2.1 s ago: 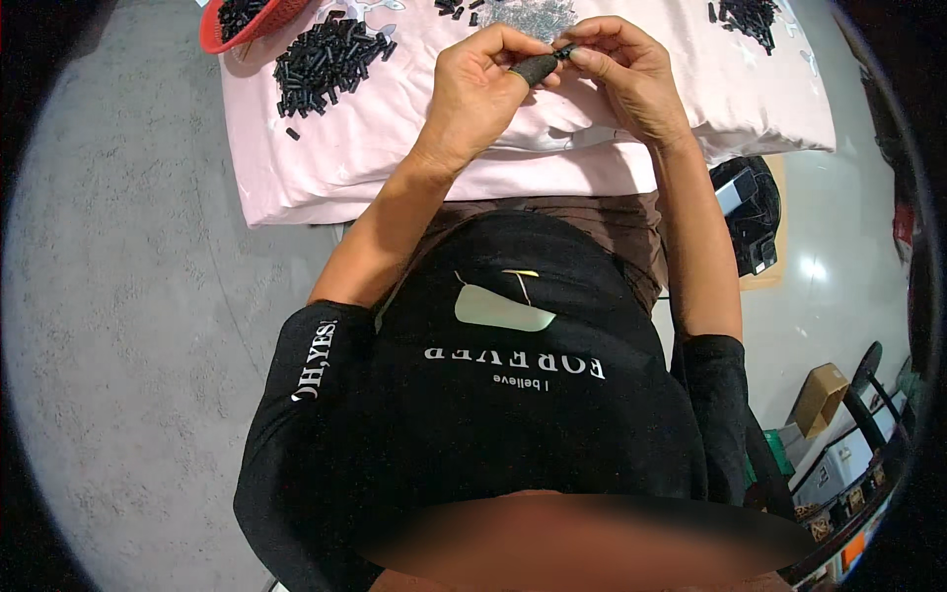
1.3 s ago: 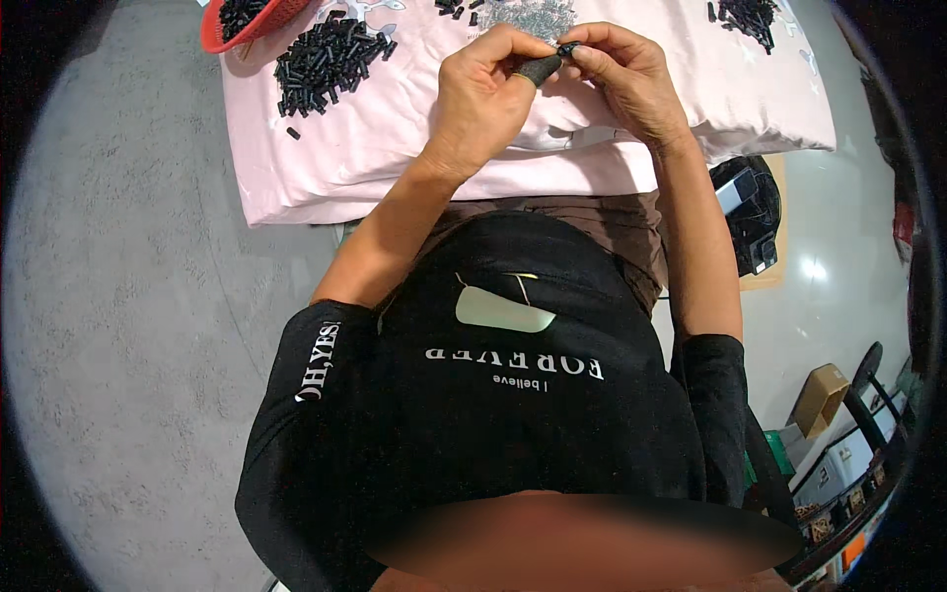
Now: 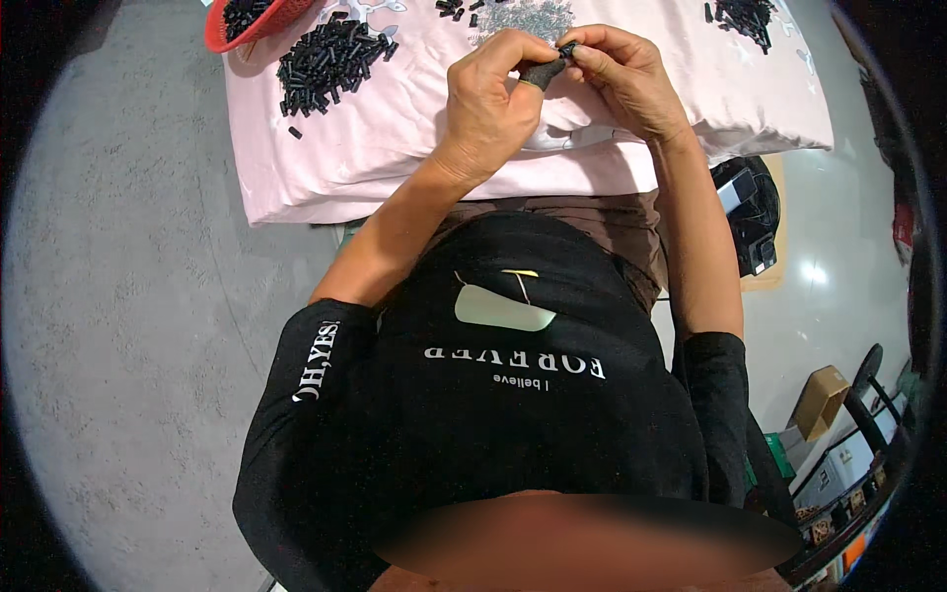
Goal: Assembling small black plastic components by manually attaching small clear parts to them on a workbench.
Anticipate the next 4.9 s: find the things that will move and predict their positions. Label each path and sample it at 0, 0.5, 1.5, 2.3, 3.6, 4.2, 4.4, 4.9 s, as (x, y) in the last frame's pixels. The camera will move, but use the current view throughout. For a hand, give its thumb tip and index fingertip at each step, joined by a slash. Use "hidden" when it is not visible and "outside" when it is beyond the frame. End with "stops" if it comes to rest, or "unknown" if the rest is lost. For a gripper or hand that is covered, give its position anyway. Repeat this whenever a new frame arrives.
small black plastic component: (567, 50) (570, 54) (568, 61) (571, 56) (434, 24) hidden hidden hidden
left hand: (524, 76)/(549, 57) (527, 73)/(555, 50) (531, 68)/(588, 31) (529, 62)/(581, 29) (422, 45)/(434, 17) (424, 21)/(438, 4) (423, 15)/outside (427, 30)/(436, 17)
right hand: (579, 53)/(563, 42) (582, 53)/(564, 47) (577, 60)/(557, 49) (578, 56)/(563, 38) (590, 40)/(566, 19) (596, 35)/(571, 17) stops

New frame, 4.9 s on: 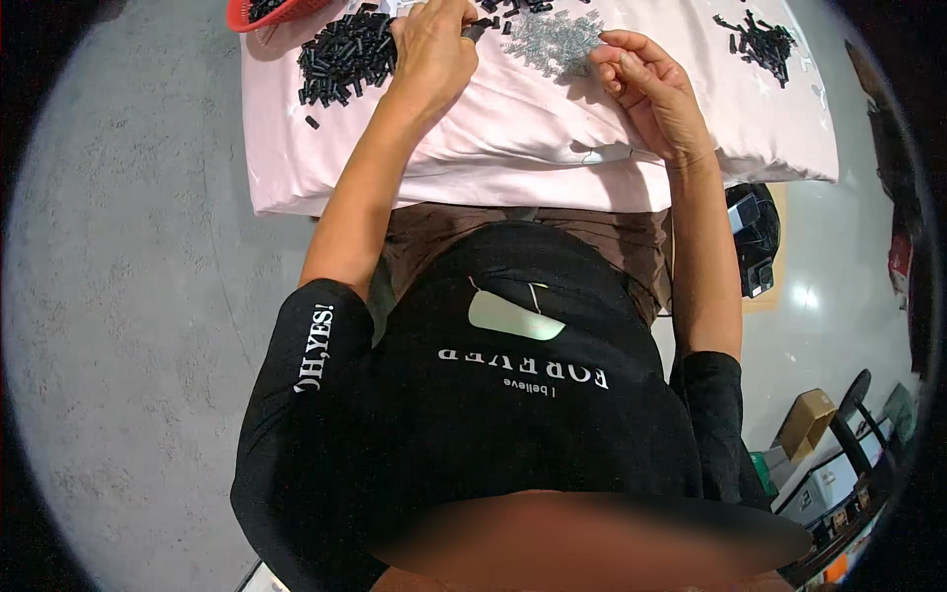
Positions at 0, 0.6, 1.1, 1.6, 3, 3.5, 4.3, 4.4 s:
small black plastic component: hidden (589, 68) (604, 56) (601, 49) (594, 60) stops
left hand: (460, 32)/(470, 20) (549, 70)/(566, 51) (479, 53)/(502, 41) (493, 37)/(504, 34) (498, 87)/(513, 77) (470, 25)/(485, 15) (464, 20)/(477, 15) (464, 23)/(476, 19)
right hand: (627, 55)/(603, 36) (605, 67)/(593, 57) (615, 61)/(601, 44) (612, 62)/(599, 41) (609, 65)/(595, 52) stops

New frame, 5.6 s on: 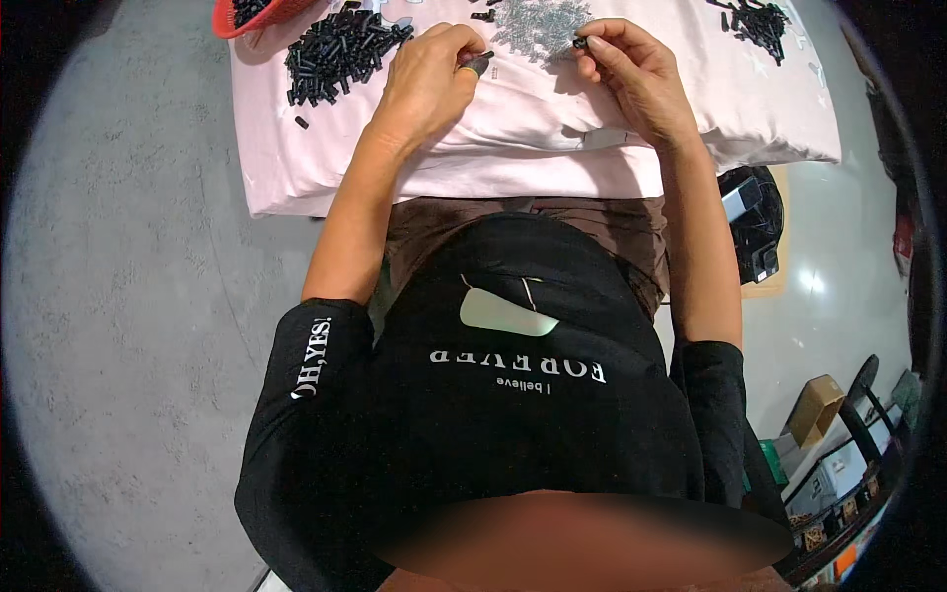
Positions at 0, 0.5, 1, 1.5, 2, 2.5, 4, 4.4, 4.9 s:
left hand: (465, 61)/(475, 47) (474, 74)/(492, 63) (549, 44)/(552, 36) (508, 46)/(520, 33) (459, 65)/(478, 49) (486, 70)/(505, 52) (539, 64)/(559, 45) (568, 67)/(583, 47) (560, 66)/(602, 31)
right hand: (593, 43)/(576, 33) (590, 45)/(572, 34) (587, 48)/(570, 37) (588, 49)/(571, 39) (589, 48)/(571, 36) (589, 48)/(571, 36) (593, 49)/(577, 37) (600, 46)/(582, 35) (612, 64)/(609, 31)

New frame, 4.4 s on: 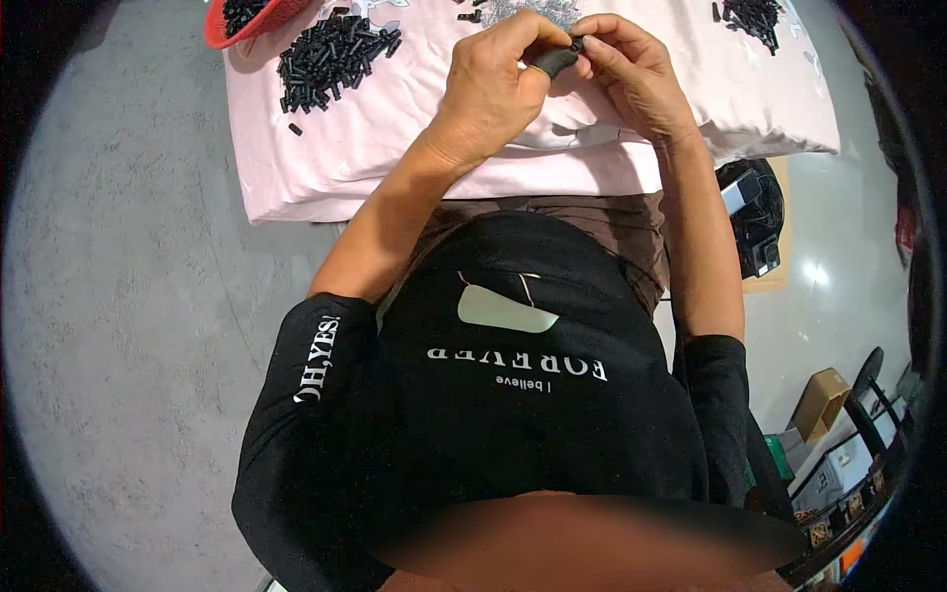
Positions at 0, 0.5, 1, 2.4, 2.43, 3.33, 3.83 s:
small black plastic component: hidden hidden hidden hidden hidden (470, 48) (483, 18)
left hand: (556, 65)/(570, 43) (548, 63)/(589, 26) (557, 58)/(592, 32) (415, 62)/(428, 38) (423, 56)/(436, 33) (442, 8)/outside (451, 31)/(466, 8)
right hand: (589, 41)/(571, 31) (600, 59)/(596, 26) (594, 50)/(584, 34) (589, 36)/(577, 24) (590, 37)/(578, 25) (585, 40)/(572, 30) (575, 42)/(563, 33)

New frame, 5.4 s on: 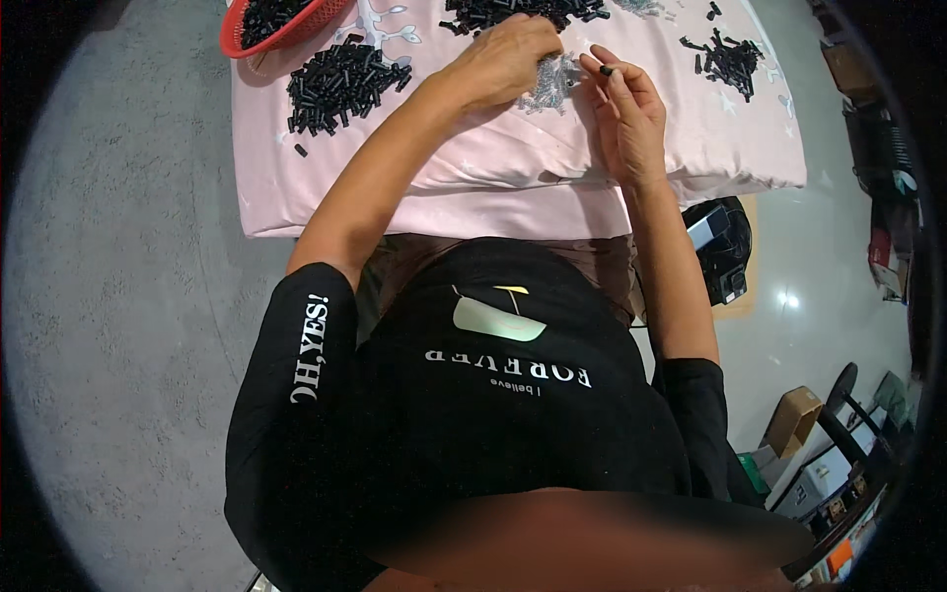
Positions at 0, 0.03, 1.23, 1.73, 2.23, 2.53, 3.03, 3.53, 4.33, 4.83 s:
small black plastic component: (605, 70) (606, 71) (581, 59) (598, 60) (588, 63) (585, 65) (577, 67) (575, 67) (571, 68) (567, 70)
left hand: (532, 57)/(557, 50) (526, 58)/(551, 50) (455, 66)/(484, 46) (461, 69)/(486, 52) (454, 69)/(477, 57) (449, 64)/(471, 51) (453, 69)/(472, 63) (466, 68)/(476, 62) (495, 52)/(504, 52) (535, 70)/(558, 59)
right hand: (613, 72)/(604, 63) (613, 72)/(604, 62) (596, 56)/(584, 53) (608, 61)/(596, 56) (600, 63)/(588, 60) (599, 68)/(587, 58) (589, 68)/(577, 57) (587, 69)/(574, 59) stops

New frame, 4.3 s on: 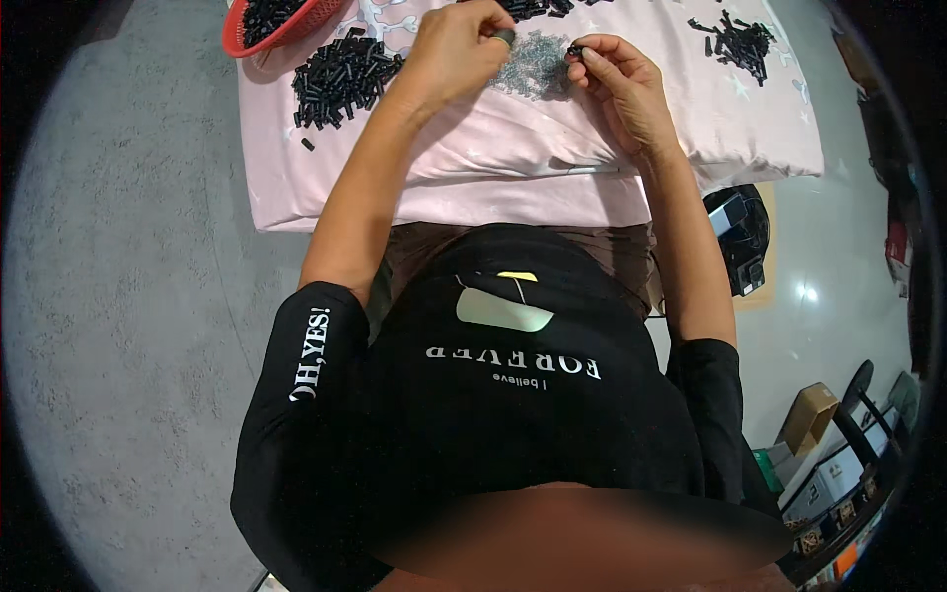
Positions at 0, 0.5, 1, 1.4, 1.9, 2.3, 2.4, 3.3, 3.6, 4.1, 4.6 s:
left hand: (495, 39)/(504, 38) (536, 55)/(559, 43) (463, 48)/(483, 35) (455, 76)/(471, 66) (453, 77)/(471, 61) (506, 72)/(531, 52) (521, 72)/(541, 51) (542, 73)/(556, 63) (547, 71)/(556, 63) (551, 71)/(555, 65) (551, 80)/(565, 52)

